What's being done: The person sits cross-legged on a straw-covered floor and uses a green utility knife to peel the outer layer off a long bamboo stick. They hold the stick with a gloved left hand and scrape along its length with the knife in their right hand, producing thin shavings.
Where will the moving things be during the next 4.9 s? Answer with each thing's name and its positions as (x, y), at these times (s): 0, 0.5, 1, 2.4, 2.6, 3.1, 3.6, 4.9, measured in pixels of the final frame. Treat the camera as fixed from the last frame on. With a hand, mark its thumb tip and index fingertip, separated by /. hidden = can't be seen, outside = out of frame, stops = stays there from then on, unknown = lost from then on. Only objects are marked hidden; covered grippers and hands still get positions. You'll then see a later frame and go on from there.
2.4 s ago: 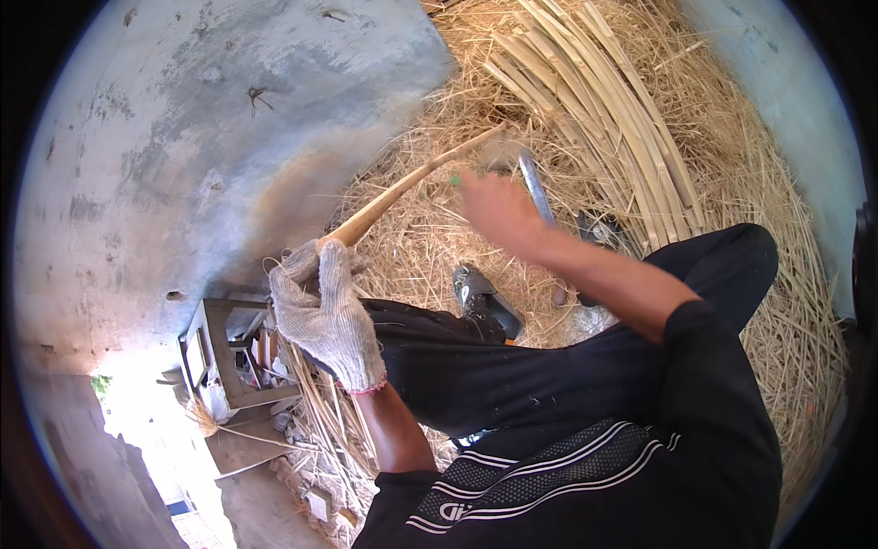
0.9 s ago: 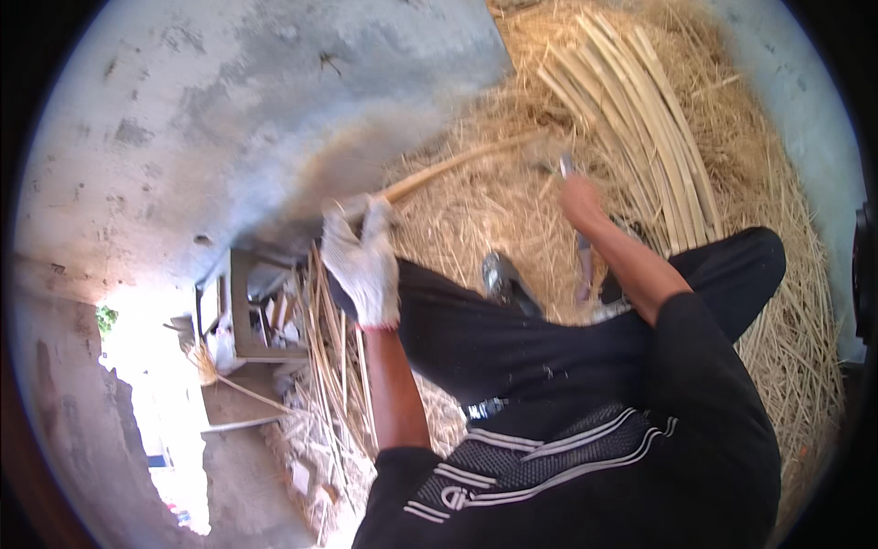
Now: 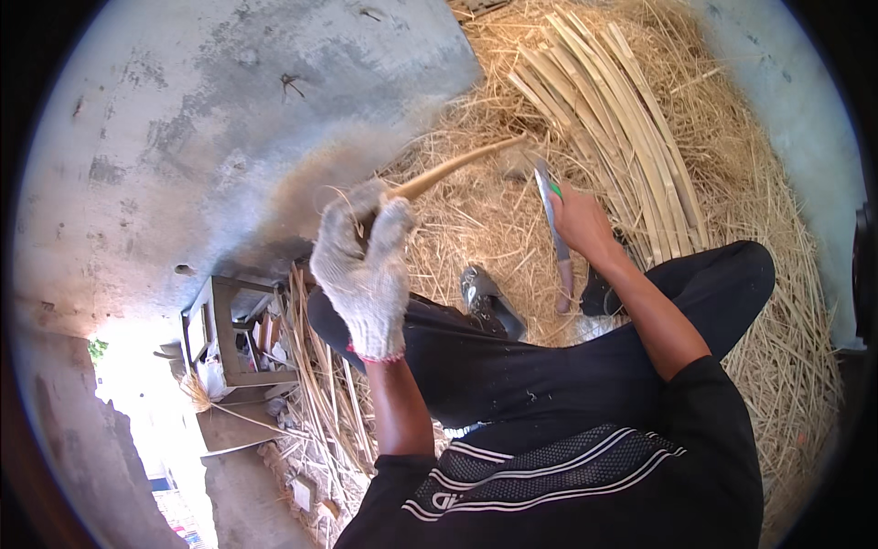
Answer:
long bamboo strip: (442, 170) (446, 175) (430, 176) (434, 170) (443, 168) (410, 182) (440, 171) (429, 166)
green-handled knife: (554, 187) (454, 193) (424, 192) (441, 184) (486, 168) (407, 189) (493, 165) (514, 159)
left hand: (396, 206)/(380, 193) (395, 218)/(373, 200) (357, 218)/(345, 205) (371, 204)/(360, 202) (377, 205)/(366, 202) (346, 209)/(338, 206) (368, 202)/(360, 197) (377, 208)/(362, 199)
right hand: (546, 197)/(551, 193) (465, 206)/(481, 205) (430, 214)/(442, 211) (449, 196)/(462, 195) (472, 185)/(484, 185) (429, 194)/(444, 193) (493, 171)/(498, 173) (545, 167)/(546, 162)

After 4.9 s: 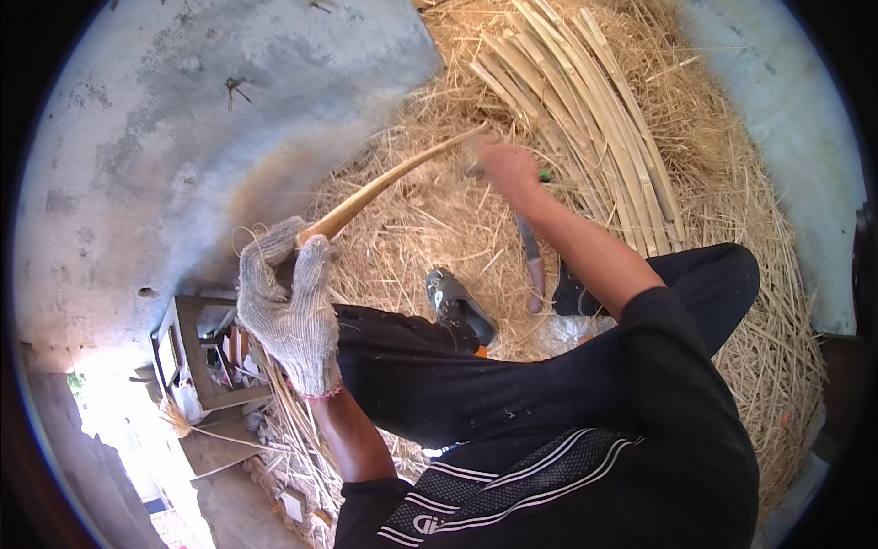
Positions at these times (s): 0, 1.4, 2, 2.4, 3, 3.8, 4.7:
long bamboo strip: (380, 184) (371, 186) (270, 191) (304, 121) (306, 126) (301, 164) (333, 350)
green-handled knife: (479, 154) (501, 155) (551, 180) (468, 167) (474, 171) (500, 178) (416, 290)
left hand: (323, 239)/(306, 230) (292, 253)/(280, 245) (68, 302)/(70, 284) (93, 138)/(97, 123) (89, 153)/(98, 131) (73, 245)/(87, 216) (254, 429)/(213, 394)
right hand: (512, 161)/(513, 155) (501, 162)/(509, 173) (546, 189)/(552, 206) (470, 177)/(480, 180) (479, 180)/(486, 182) (494, 184)/(503, 188) (428, 328)/(441, 304)

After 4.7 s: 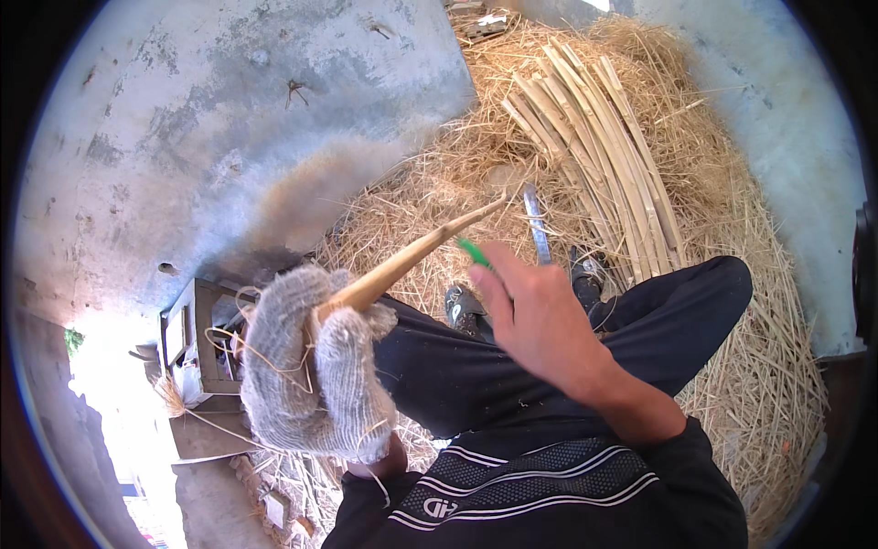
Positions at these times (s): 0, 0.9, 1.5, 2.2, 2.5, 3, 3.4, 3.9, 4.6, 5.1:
long bamboo strip: (416, 251) (448, 273) (435, 277) (430, 290) (432, 291) (421, 279) (397, 292) (399, 290) (381, 293) (439, 296)
green-handled knife: (466, 247) (497, 266) (433, 325) (430, 336) (444, 322) (497, 258) (466, 264) (456, 416) (497, 370) (502, 274)
silver metal wristwatch: hidden hidden hidden hidden hidden (475, 427) (475, 427) (465, 427) (493, 405) (501, 403)
left hand: (319, 318)/(288, 281) (352, 356)/(303, 306) (352, 353)/(309, 302) (343, 353)/(304, 307) (358, 369)/(300, 311) (306, 344)/(284, 311) (313, 342)/(283, 318) (305, 344)/(289, 318) (292, 346)/(268, 325) (318, 362)/(284, 341)
right hand: (473, 278)/(484, 264) (496, 297)/(503, 287) (458, 357)/(464, 326) (470, 345)/(478, 321) (478, 338)/(485, 323) (479, 290)/(488, 285) (475, 304)/(488, 303) (484, 430)/(486, 412) (521, 385)/(530, 370) (486, 323)/(499, 319)

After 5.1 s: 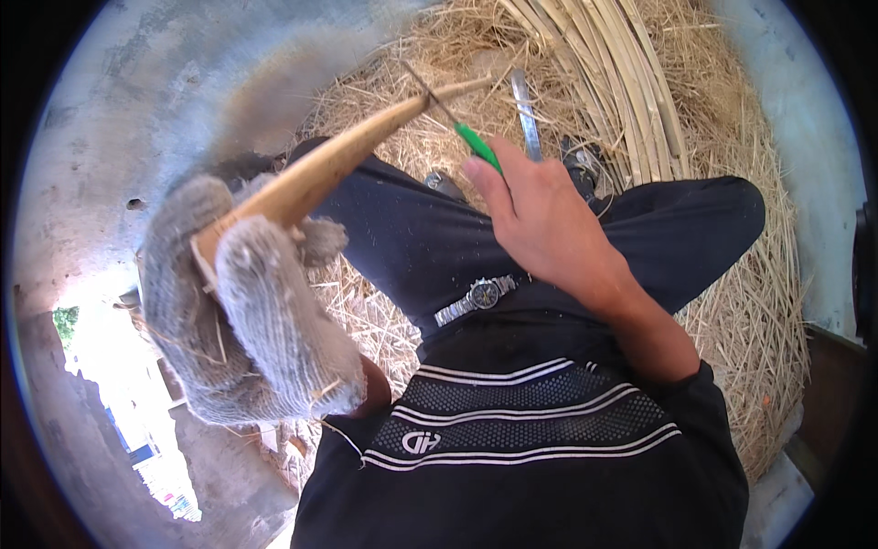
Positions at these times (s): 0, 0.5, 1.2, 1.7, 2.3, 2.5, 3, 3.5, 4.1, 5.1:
long bamboo strip: (359, 139) (302, 156) (332, 116) (346, 117) (355, 99) (320, 108) (332, 119) (338, 107) (351, 108) (345, 106)
green-handled knife: (464, 132) (347, 178) (341, 157) (382, 115) (401, 97) (358, 98) (418, 98) (433, 106) (415, 96) (371, 104)
left hand: (189, 251)/(154, 231) (192, 251)/(192, 227) (266, 170)/(245, 151) (282, 145)/(266, 133) (271, 138)/(258, 125) (244, 143)/(241, 133) (266, 156)/(253, 142) (256, 158)/(242, 149) (271, 159)/(251, 146) (269, 147)/(246, 141)
right hand: (443, 193)/(463, 192) (402, 247)/(375, 157) (402, 213)/(385, 151) (422, 176)/(422, 147) (429, 147)/(450, 138) (413, 149)/(433, 142) (451, 135)/(464, 133) (434, 149)/(455, 150) (431, 144)/(450, 149) (407, 146)/(433, 148)

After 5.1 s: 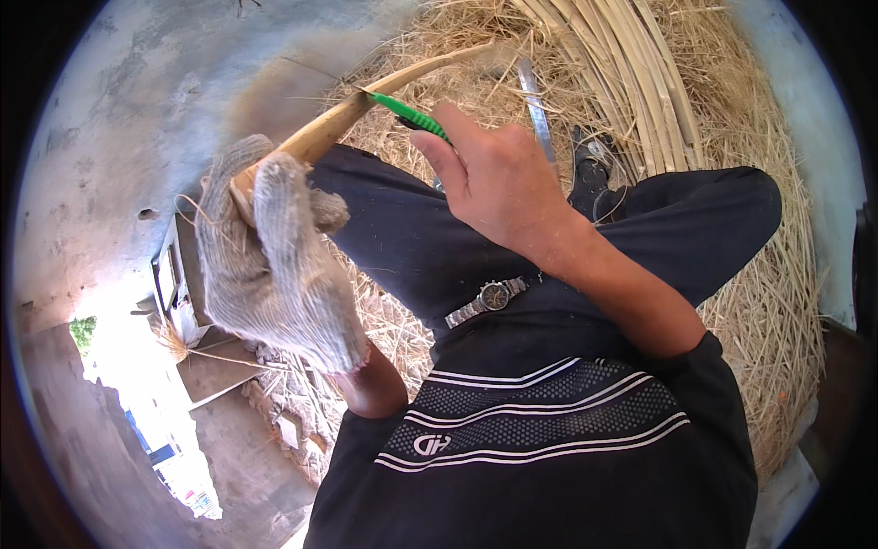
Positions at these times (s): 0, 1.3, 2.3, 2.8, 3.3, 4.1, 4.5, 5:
long bamboo strip: (351, 107) (379, 100) (407, 104) (347, 147) (372, 164) (391, 153) (377, 159) (387, 159)
green-handled knife: (381, 100) (429, 103) (460, 120) (374, 174) (414, 167) (406, 192) (440, 160) (386, 210)
left hand: (274, 155)/(252, 148) (280, 164)/(274, 163) (362, 147)/(357, 145) (214, 225)/(207, 213) (270, 220)/(279, 209) (287, 206)/(286, 213) (277, 248)/(229, 232) (274, 227)/(227, 201)
right hand: (420, 142)/(448, 143) (441, 147)/(468, 146) (489, 149)/(503, 154) (411, 213)/(434, 197) (440, 198)/(460, 193) (439, 227)/(467, 220) (447, 212)/(473, 206) (404, 262)/(440, 244)

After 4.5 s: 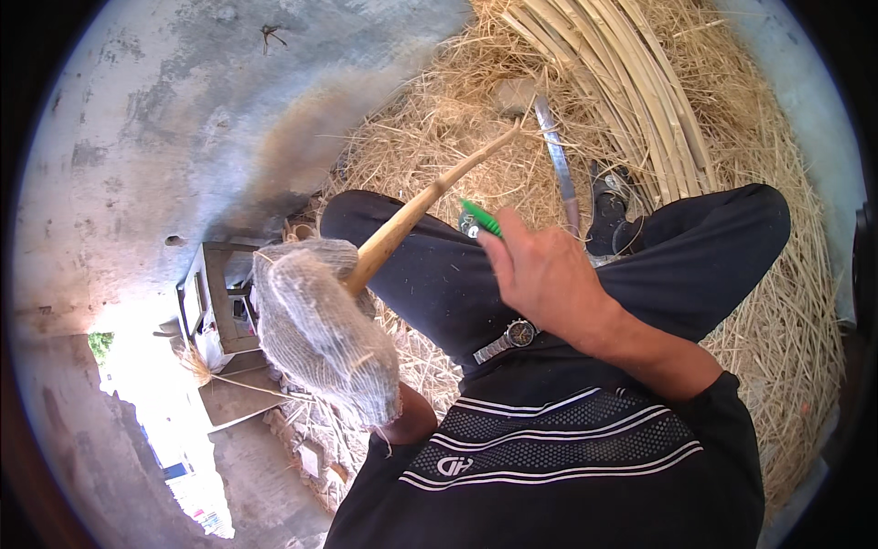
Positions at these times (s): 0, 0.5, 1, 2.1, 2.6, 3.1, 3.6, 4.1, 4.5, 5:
long bamboo strip: (414, 209) (424, 211) (417, 210) (402, 196) (401, 196) (383, 186) (369, 182) (398, 191) (401, 190) (396, 184)
green-handled knife: (471, 209) (424, 257) (412, 257) (472, 187) (428, 200) (467, 165) (480, 156) (402, 224) (474, 181) (490, 165)
left hand: (319, 288)/(277, 272) (319, 269)/(278, 245) (324, 266)/(282, 242) (272, 233)/(304, 254) (267, 230)/(296, 242) (252, 211)/(281, 225) (238, 217)/(268, 229) (289, 243)/(282, 228) (307, 232)/(293, 221) (279, 211)/(290, 218)
right hand: (477, 257)/(501, 251) (441, 304)/(473, 288) (452, 289)/(477, 282) (476, 216)/(495, 212) (459, 215)/(478, 213) (472, 186)/(491, 187) (503, 190)/(514, 185) (441, 246)/(459, 226) (464, 227)/(482, 220) (501, 187)/(519, 187)

